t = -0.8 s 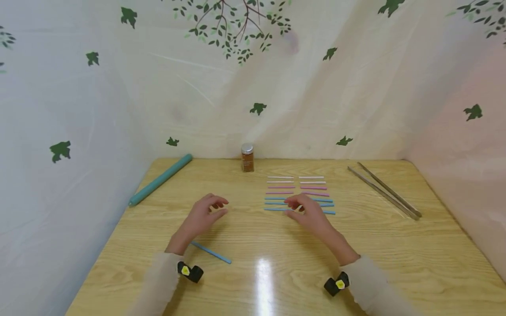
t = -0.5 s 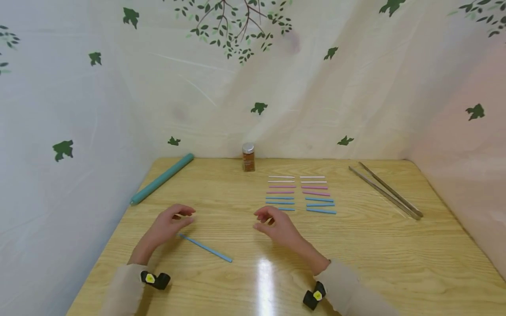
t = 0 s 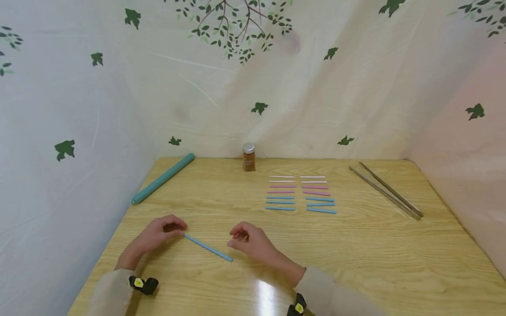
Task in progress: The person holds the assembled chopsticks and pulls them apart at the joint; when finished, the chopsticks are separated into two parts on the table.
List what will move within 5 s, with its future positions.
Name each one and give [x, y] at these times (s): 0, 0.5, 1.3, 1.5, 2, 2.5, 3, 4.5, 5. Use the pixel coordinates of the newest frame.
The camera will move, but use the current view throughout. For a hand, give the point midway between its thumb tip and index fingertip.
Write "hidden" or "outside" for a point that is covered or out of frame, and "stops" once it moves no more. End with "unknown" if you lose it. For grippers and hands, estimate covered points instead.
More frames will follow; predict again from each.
blue chopstick half: [195, 241] [195, 241] [196, 231] [206, 221] [245, 213] [259, 212] [260, 211] [264, 216] [278, 218]
blue chopstick half: [220, 254] [219, 254] [223, 239] [234, 227] [272, 214] [284, 213] [285, 212] [320, 214] [317, 219]
left hand: [186, 229] [187, 234] [189, 225] [199, 218] [243, 214] [259, 212] [260, 212] [265, 215] [280, 217]
right hand: [230, 239] [225, 250] [230, 241] [241, 229] [273, 215] [273, 212] [272, 213] [323, 215] [318, 220]

